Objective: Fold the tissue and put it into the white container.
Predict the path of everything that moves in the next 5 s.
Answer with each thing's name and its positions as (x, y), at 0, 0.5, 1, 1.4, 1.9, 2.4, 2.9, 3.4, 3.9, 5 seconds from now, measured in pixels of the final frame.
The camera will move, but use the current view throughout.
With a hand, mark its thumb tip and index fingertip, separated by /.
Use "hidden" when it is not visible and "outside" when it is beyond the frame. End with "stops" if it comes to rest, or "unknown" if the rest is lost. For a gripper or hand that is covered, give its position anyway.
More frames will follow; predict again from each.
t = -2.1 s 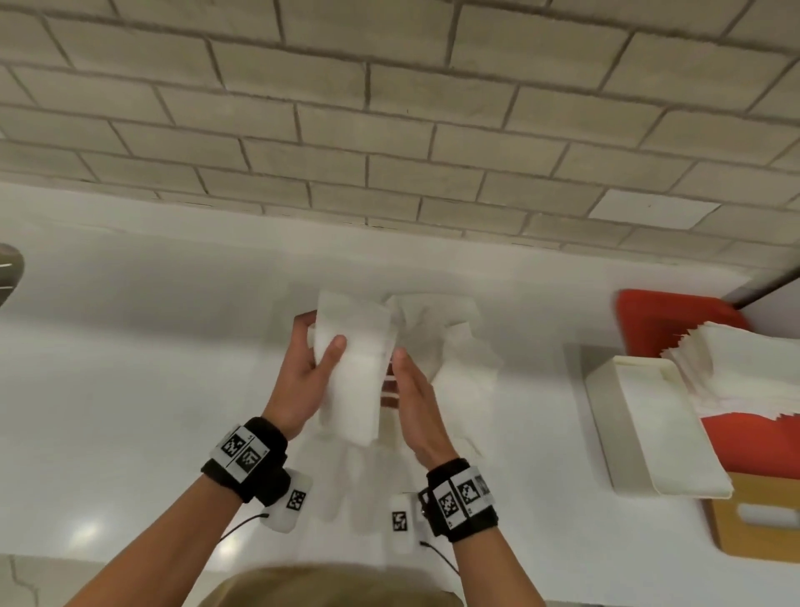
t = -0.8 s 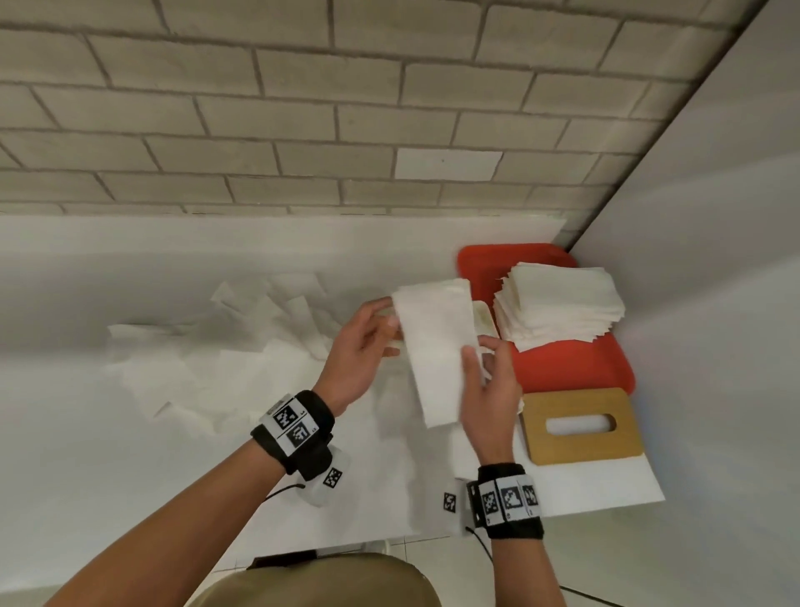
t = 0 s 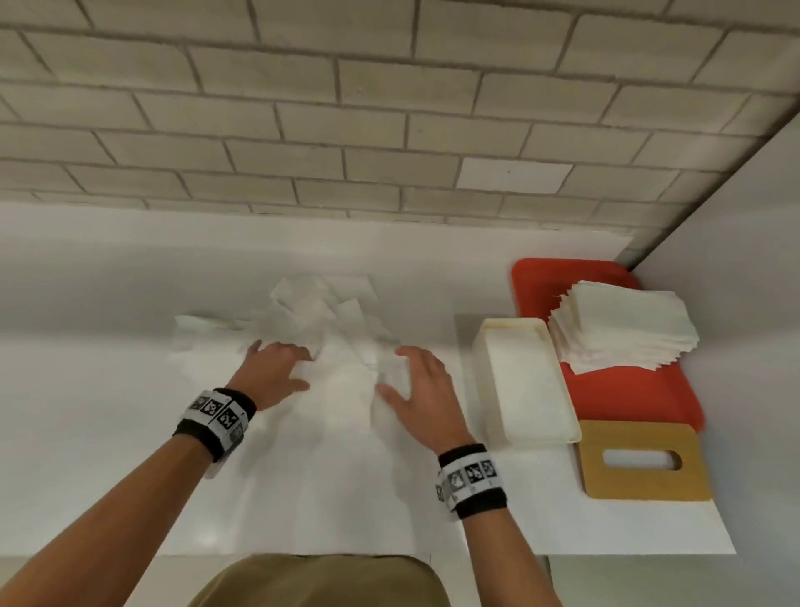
white folded tissue: (344, 390) (367, 373) (459, 345) (513, 379) hidden hidden hidden hidden hidden hidden
white folded tissue: hidden hidden hidden hidden (514, 353) (516, 380) (531, 382) stops
white paper tissue: hidden hidden hidden hidden hidden hidden (344, 326) (375, 373) (335, 389) hidden
left hand: (310, 384)/(313, 357) (350, 395)/(354, 352) (417, 351)/(413, 383) (432, 376)/(414, 378) (477, 328)/(492, 320) (360, 362)/(367, 345) (330, 320)/(328, 295) (290, 372)/(287, 331) (277, 368)/(282, 359) (284, 388)/(277, 384)
right hand: (379, 384)/(396, 358) (378, 356)/(382, 348) (492, 332)/(487, 354) (534, 370)/(544, 365) (516, 368)/(527, 360) (532, 373)/(563, 355) (351, 340)/(358, 349) (405, 392)/(413, 396) (333, 384)/(343, 387) (291, 398)/(314, 397)

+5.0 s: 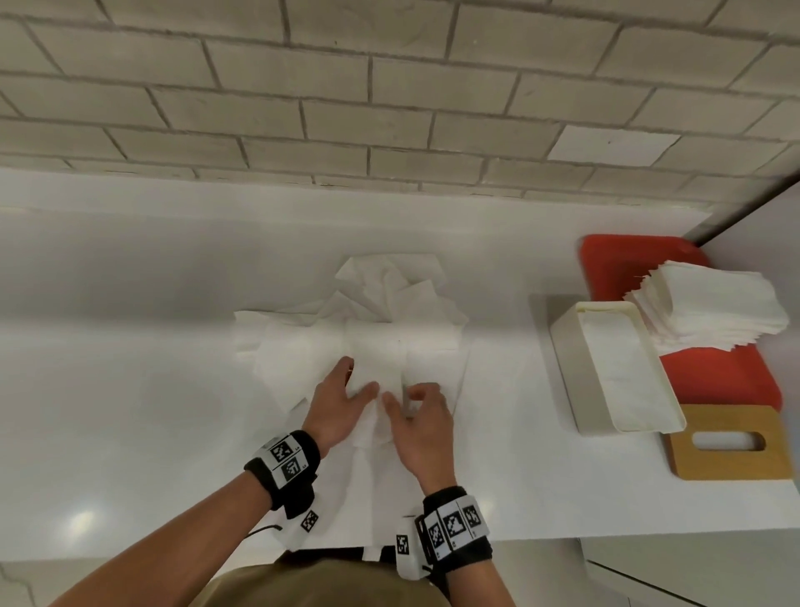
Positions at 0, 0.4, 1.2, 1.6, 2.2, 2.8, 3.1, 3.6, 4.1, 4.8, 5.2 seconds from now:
white folded tissue: (376, 369) (486, 376) (497, 387) (499, 373) (510, 390) (510, 390) (510, 390) (510, 390) hidden hidden hidden
bunch of white folded tissues: hidden hidden hidden (353, 390) (365, 359) (378, 384) (376, 358) (409, 377) (467, 372) (497, 368) (526, 369)
left hand: (379, 380)/(365, 373) (412, 364)/(411, 329) (372, 305)/(366, 306) (348, 405)/(353, 344) (365, 318)/(355, 318) (363, 350)/(342, 364) (336, 310)/(332, 329) (359, 302)/(388, 307) (455, 320)/(451, 302) (499, 372)/(475, 372) (545, 373)/(501, 330)
right hand: (390, 390)/(409, 388) (514, 367)/(516, 347) (383, 340)/(389, 328) (520, 366)/(521, 380) (368, 347)/(381, 340) (409, 361)/(423, 335) (440, 341)/(443, 332) (430, 314)/(438, 303) (487, 381)/(519, 356) (503, 404)/(516, 396) (553, 400)/(564, 371)

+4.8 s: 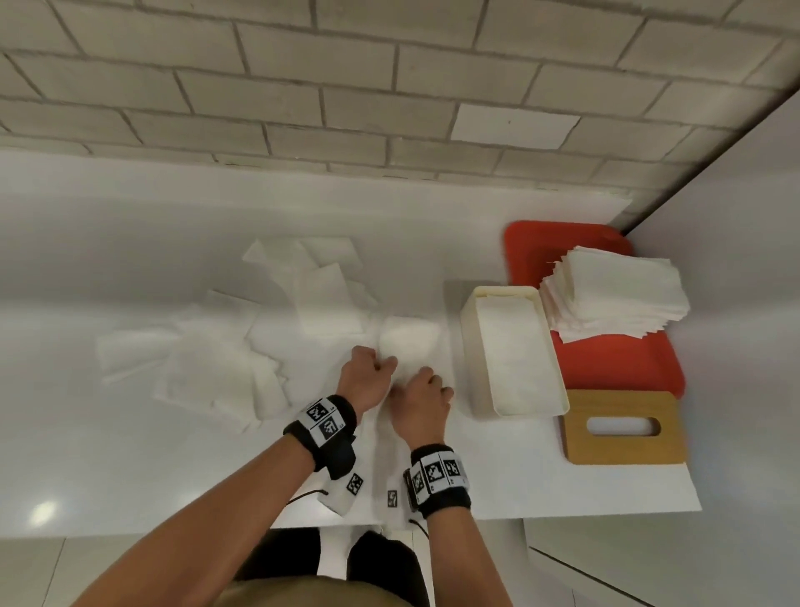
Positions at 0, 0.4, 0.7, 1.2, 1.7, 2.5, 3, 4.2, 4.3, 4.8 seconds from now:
bunch of white folded tissues: (406, 353) (417, 352) (413, 342) (408, 343) (467, 353) (510, 355) (527, 358) (624, 303) (604, 297) (532, 352)
left hand: (394, 356)/(376, 356) (419, 354)/(383, 312) (414, 325)/(418, 317) (398, 338)/(401, 340) (443, 273)/(478, 293) (506, 309)/(491, 271) (495, 314)/(521, 293) (501, 309)/(507, 299) (498, 282)/(511, 275) (538, 320)/(550, 320)
right hand: (403, 388)/(420, 380) (432, 382)/(444, 353) (415, 381)/(422, 352) (415, 370)/(413, 346) (494, 354)/(495, 331) (539, 346)/(580, 313) (559, 413)/(605, 368) (672, 327)/(672, 314) (658, 333)/(657, 326) (549, 377)/(544, 392)

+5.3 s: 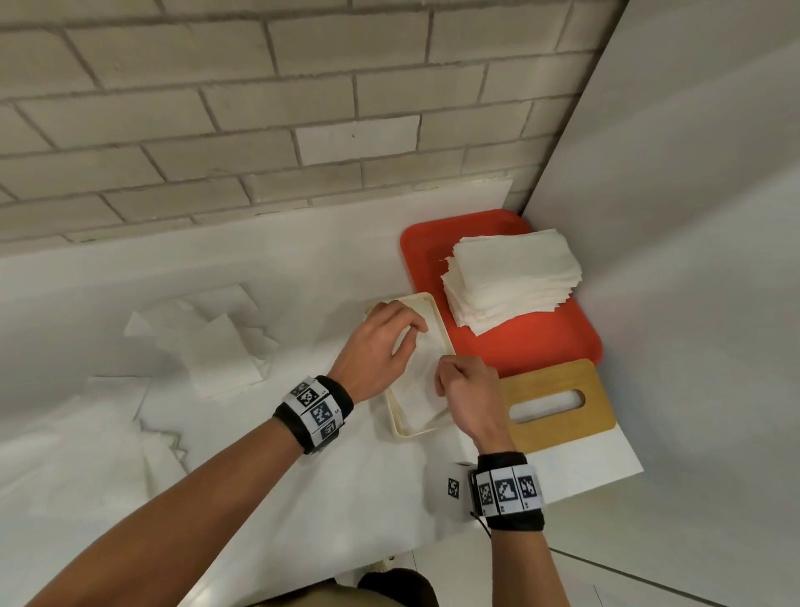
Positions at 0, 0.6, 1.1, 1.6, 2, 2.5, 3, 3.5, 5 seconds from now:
white paper tissue: hidden (209, 354) (199, 389) (131, 402) (163, 399) (262, 399) (182, 423) (182, 423) hidden
white folded tissue: hidden hidden (163, 329) (177, 339) (194, 344) (174, 409) (144, 465) (254, 446) (287, 412)
left hand: (411, 330)/(421, 330) (378, 311)/(397, 309) (214, 372)/(218, 376) (103, 344)/(113, 342) (160, 318)/(145, 337) (115, 411)/(104, 395) (123, 443)/(143, 426) (218, 436)/(212, 435) (212, 403)/(205, 411)
right hand: (450, 377)/(447, 396) (391, 407)/(404, 410) (236, 386)/(246, 342) (159, 418)/(192, 401) (244, 387)/(229, 388) (303, 399)/(338, 397) (171, 434)/(170, 444) (288, 431)/(286, 429) (324, 422)/(344, 396)

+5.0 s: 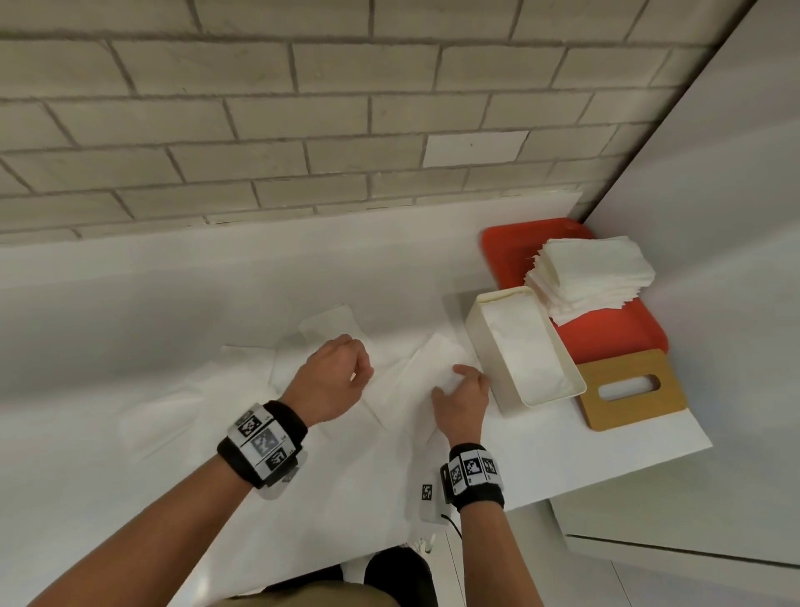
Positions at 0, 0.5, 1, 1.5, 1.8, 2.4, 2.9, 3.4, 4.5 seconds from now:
white folded tissue: (412, 382) (397, 390) (371, 392) (373, 395) (388, 410) (360, 358) (371, 398) (424, 393) (405, 365)
left hand: (367, 366)/(362, 373) (368, 389)/(359, 391) (372, 399)/(352, 392) (361, 363)/(355, 367) (379, 402)/(366, 406) (365, 357)/(351, 355) (402, 316)/(394, 318) (409, 366)/(397, 382) (383, 347)/(387, 365)
right hand: (440, 393)/(454, 372) (409, 401)/(408, 368) (387, 392)/(375, 365) (390, 370)/(386, 362) (407, 405)/(404, 373) (355, 365)/(365, 322) (403, 360)/(403, 391) (453, 400)/(454, 406) (424, 375)/(408, 388)

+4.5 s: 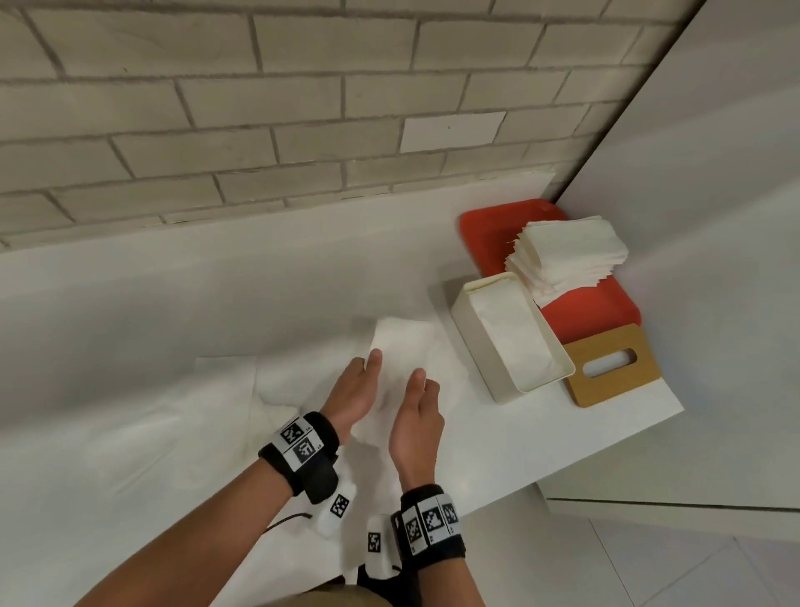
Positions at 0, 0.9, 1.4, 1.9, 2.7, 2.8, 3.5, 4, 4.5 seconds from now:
white folded tissue: (400, 363) (453, 364) (520, 329) (513, 325) (516, 335) stops
white paper tissue: hidden hidden hidden hidden (232, 439) (232, 439) (204, 415) (204, 404) (191, 438)
left hand: (375, 346)/(378, 363) (441, 389)/(442, 371) (485, 318)/(477, 291) (511, 318)/(520, 305) (184, 426)/(203, 383) (162, 448)/(172, 394) (204, 446)/(180, 417) (194, 440)/(179, 431) (201, 430)/(190, 431)
right hand: (421, 373)/(405, 387) (449, 395)/(454, 390) (541, 340)/(558, 319) (529, 339)/(537, 331) (308, 424)/(320, 425) (258, 454)/(290, 428) (231, 389)/(274, 353) (238, 358)/(259, 347) (232, 423)/(249, 414)

